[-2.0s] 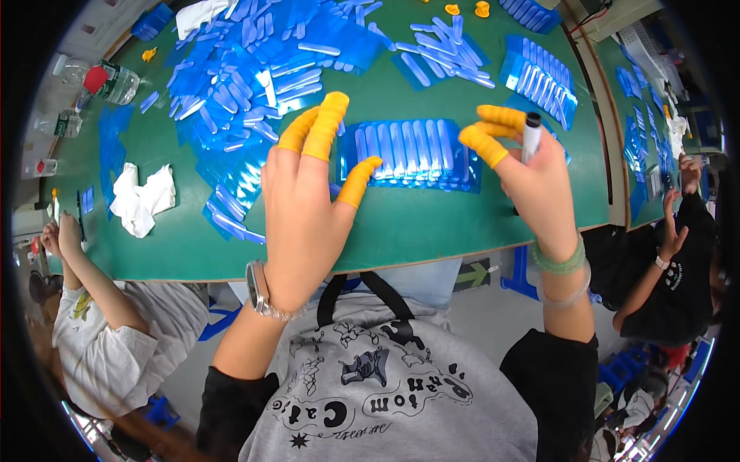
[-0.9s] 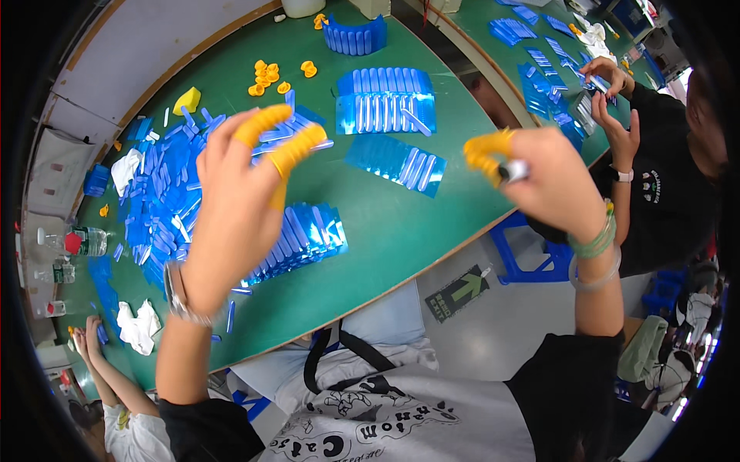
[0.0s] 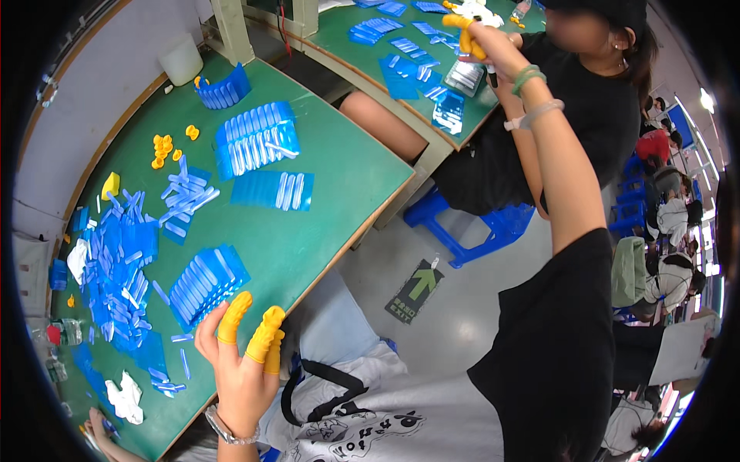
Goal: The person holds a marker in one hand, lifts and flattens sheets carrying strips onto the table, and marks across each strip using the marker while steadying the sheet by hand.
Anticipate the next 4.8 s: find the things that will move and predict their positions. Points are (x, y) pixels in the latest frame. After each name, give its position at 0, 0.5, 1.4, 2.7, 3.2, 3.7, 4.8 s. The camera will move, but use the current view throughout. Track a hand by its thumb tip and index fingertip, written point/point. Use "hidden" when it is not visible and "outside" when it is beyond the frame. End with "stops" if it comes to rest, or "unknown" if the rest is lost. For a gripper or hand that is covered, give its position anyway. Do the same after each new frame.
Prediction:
white marker with black ends: (491, 73) (455, 70) (305, 113) (318, 92) (289, 158) (333, 333) (330, 329)
blue film sheet with strips: (261, 150) (261, 150) (257, 153) (263, 155) (247, 251) (243, 341) (249, 331)
left hand: (269, 342)/(271, 317) (254, 313)/(247, 280) (227, 178)/(222, 144) (224, 165)/(223, 160) (201, 266)/(199, 249) (225, 365)/(210, 345) (272, 353)/(234, 318)
right hand: (467, 26)/(457, 35) (434, 88)/(428, 87) (297, 149)/(270, 123) (297, 116)/(295, 115) (273, 200)/(269, 202) (303, 335)/(283, 322) (301, 332)/(289, 316)

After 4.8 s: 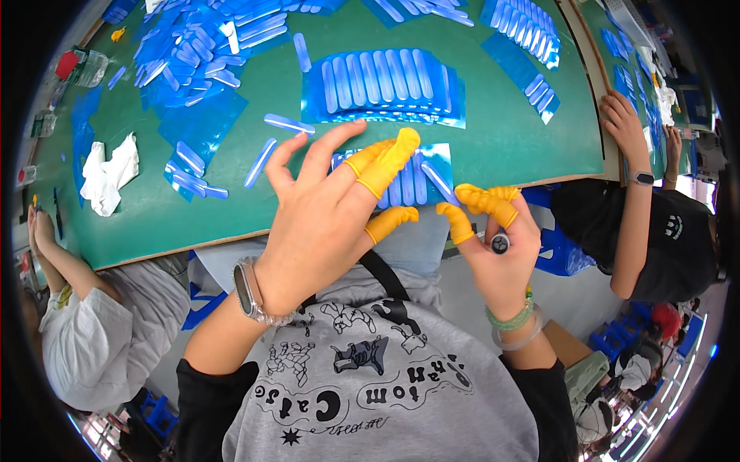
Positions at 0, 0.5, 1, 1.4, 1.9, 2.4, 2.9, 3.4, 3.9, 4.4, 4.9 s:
white marker with black ends: (499, 241) (479, 244) (476, 257) (473, 265) (468, 267) (458, 270) (498, 231) (500, 246) (458, 250) (407, 255) (461, 225)
blue film sheet with strips: (399, 177) (395, 173) (393, 173) (390, 173) (390, 173) (388, 174) (387, 171) (371, 182) (398, 220) (345, 165) (329, 180)
left hand: (395, 220)/(404, 149) (392, 220)/(410, 165) (400, 216)/(422, 175) (399, 220)/(420, 172) (400, 218)/(422, 171) (398, 218)/(419, 171) (395, 220)/(410, 149) (395, 227)/(412, 216) (376, 256)/(382, 248) (286, 197)/(245, 145) (303, 209)/(227, 149)
right hand: (450, 219)/(463, 195) (432, 219)/(447, 195) (429, 229)/(444, 197) (436, 229)/(441, 198) (437, 231)/(439, 199) (436, 231)/(437, 200) (443, 207)/(475, 159) (462, 222)/(474, 187) (371, 257)/(359, 230) (350, 242)/(345, 203) (396, 220)/(391, 216)

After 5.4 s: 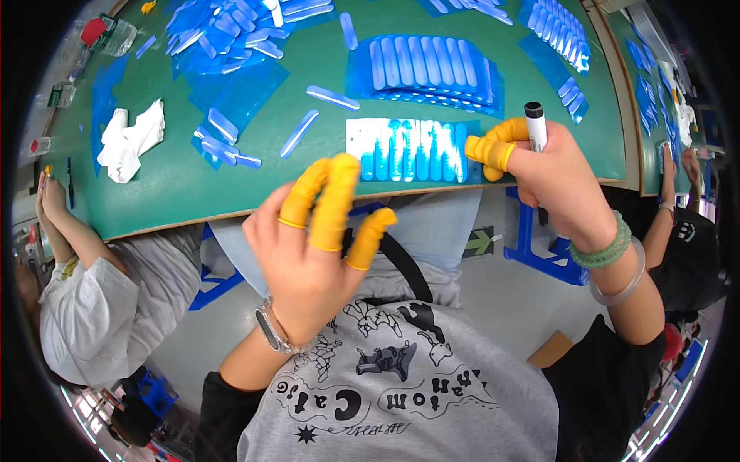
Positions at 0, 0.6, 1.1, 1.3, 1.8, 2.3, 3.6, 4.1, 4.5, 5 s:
white marker with black ends: (538, 136) (412, 33) (376, 50) (364, 52) (408, 36) (417, 30) (476, 45) (481, 67) (493, 59) (579, 152)
blue film sheet with strips: (413, 151) (396, 154) (401, 151) (400, 161) (401, 148) (395, 150) (415, 151) stops
left hand: (375, 224)/(345, 165) (410, 218)/(410, 181) (392, 204)/(408, 171) (380, 209)/(417, 173) (377, 204)/(411, 166) (376, 204)/(412, 171) (373, 206)/(386, 165) (377, 203)/(396, 166) (374, 203)/(403, 169) (366, 206)/(408, 166)
right hand: (486, 151)/(488, 163) (332, 34)/(299, 51) outside/(305, 35) (330, 29)/(293, 78) (366, 4)/(320, 47) (358, 18)/(323, 52) (413, 18)/(365, 39) (404, 37)/(350, 37) (424, 33)/(383, 44) (612, 93)/(477, 14)

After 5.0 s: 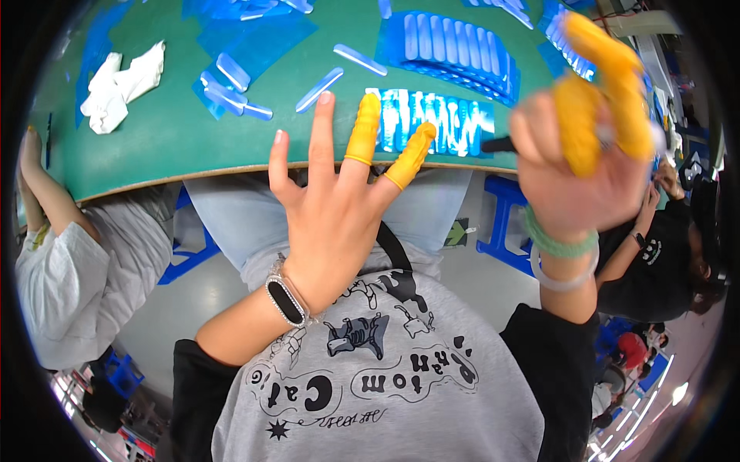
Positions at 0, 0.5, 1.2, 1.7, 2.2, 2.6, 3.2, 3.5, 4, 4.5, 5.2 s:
white marker with black ends: (604, 139) (548, 64) (541, 43) (557, 78) (563, 78) (567, 78) (557, 175) (607, 190) (561, 84) (618, 88) (594, 60)
blue film sheet with strips: (428, 122) (424, 127) (429, 123) (429, 126) (425, 127) (424, 125) (427, 126) (423, 141) (462, 55) (445, 60) (445, 60)
left hand: (373, 175)/(423, 139) (375, 167)/(427, 139) (379, 166)/(430, 137) (404, 169)/(440, 141) (397, 169)/(438, 139) (403, 169)/(449, 149) (408, 175)/(450, 153) (434, 181)/(444, 151) (437, 60)/(412, 56) (526, 20)/outside (528, 33)/(555, 6)
right hand: (631, 99)/(541, 12) (498, 22)/outside (491, 1)/outside (492, 37)/(452, 29) (518, 45)/(468, 25) (530, 34)/(492, 25) (535, 145)/(500, 117) (591, 157)/(578, 121) (513, 70)/(503, 68) (589, 81)/(599, 62) (575, 80)/(580, 48)

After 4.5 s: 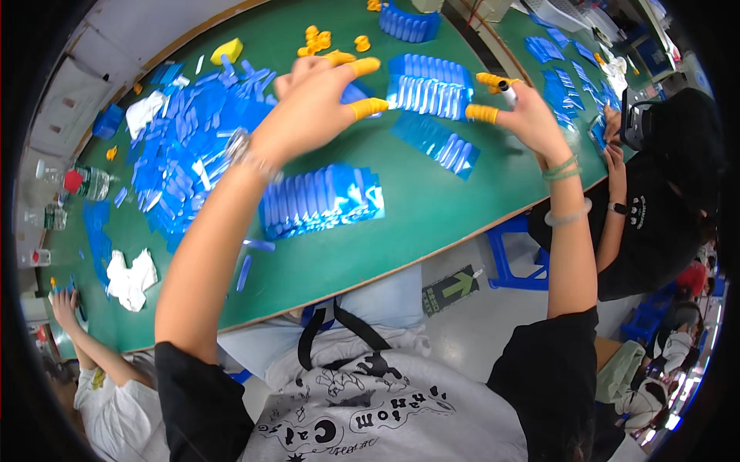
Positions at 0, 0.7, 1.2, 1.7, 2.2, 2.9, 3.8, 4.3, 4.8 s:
white marker with black ends: (509, 95) (481, 78) (472, 82) (471, 69) (470, 78) (533, 154) (517, 147) (495, 185) (525, 209)
blue film sheet with strips: (430, 98) (436, 104) (435, 106) (435, 86) (436, 90) (448, 144) (449, 147) (452, 188) (447, 222)
stack of blue strip sheets: (430, 87) (436, 95) (436, 95) (435, 82) (436, 87) (449, 143) (449, 146) (453, 185) (451, 215)
blue sheet with few strips: (437, 144) (437, 144) (437, 144) (437, 144) (437, 144) (437, 144) (481, 106) (471, 102) (471, 102)
left hand: (374, 113)/(365, 67) (400, 108)/(417, 54) (410, 124)/(431, 56) (412, 110)/(434, 46) (408, 105)/(437, 47) (410, 162)/(451, 98) (415, 174)/(444, 95) (419, 215)/(450, 136) (419, 278)/(398, 199)
right hand: (473, 115)/(481, 81) (467, 118)/(467, 73) (463, 130)/(456, 63) (457, 107)/(447, 53) (457, 109)/(446, 60) (490, 192)/(491, 124) (516, 147)/(504, 116) (479, 207)/(460, 145) (495, 240)/(484, 168)

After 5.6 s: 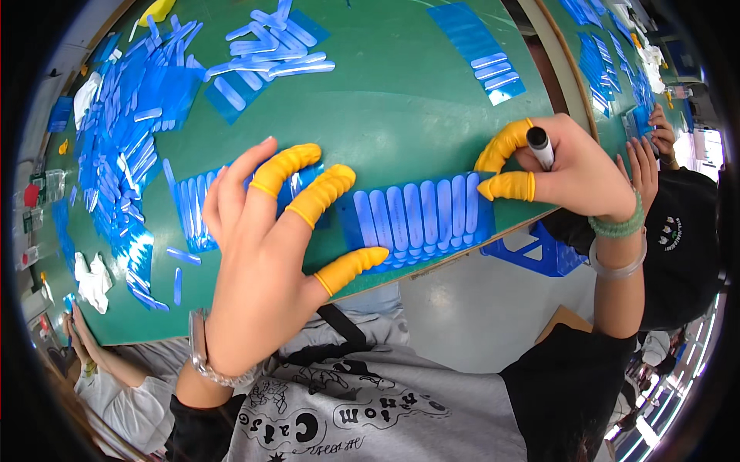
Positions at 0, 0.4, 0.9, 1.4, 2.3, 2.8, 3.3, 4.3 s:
white marker with black ends: (542, 151) (549, 105) (412, 158) (356, 334) (327, 359) (321, 360) (325, 353) (325, 353)
blue film sheet with strips: (419, 215) (431, 180) (292, 285) (247, 294) (252, 288) stops
left hand: (354, 259)/(341, 183) (341, 222)/(331, 192) (218, 291)/(205, 286) (196, 293)/(180, 291) (238, 328)/(216, 303) (236, 328)/(216, 305) (233, 324)/(213, 305) (228, 318)/(211, 302)
right hand: (493, 196)/(490, 171) (511, 131)/(486, 135) (358, 233)/(350, 201) (318, 285)/(275, 265) (314, 318)/(281, 307) (307, 320)/(277, 310) (307, 315)/(277, 305) (306, 311)/(276, 302)

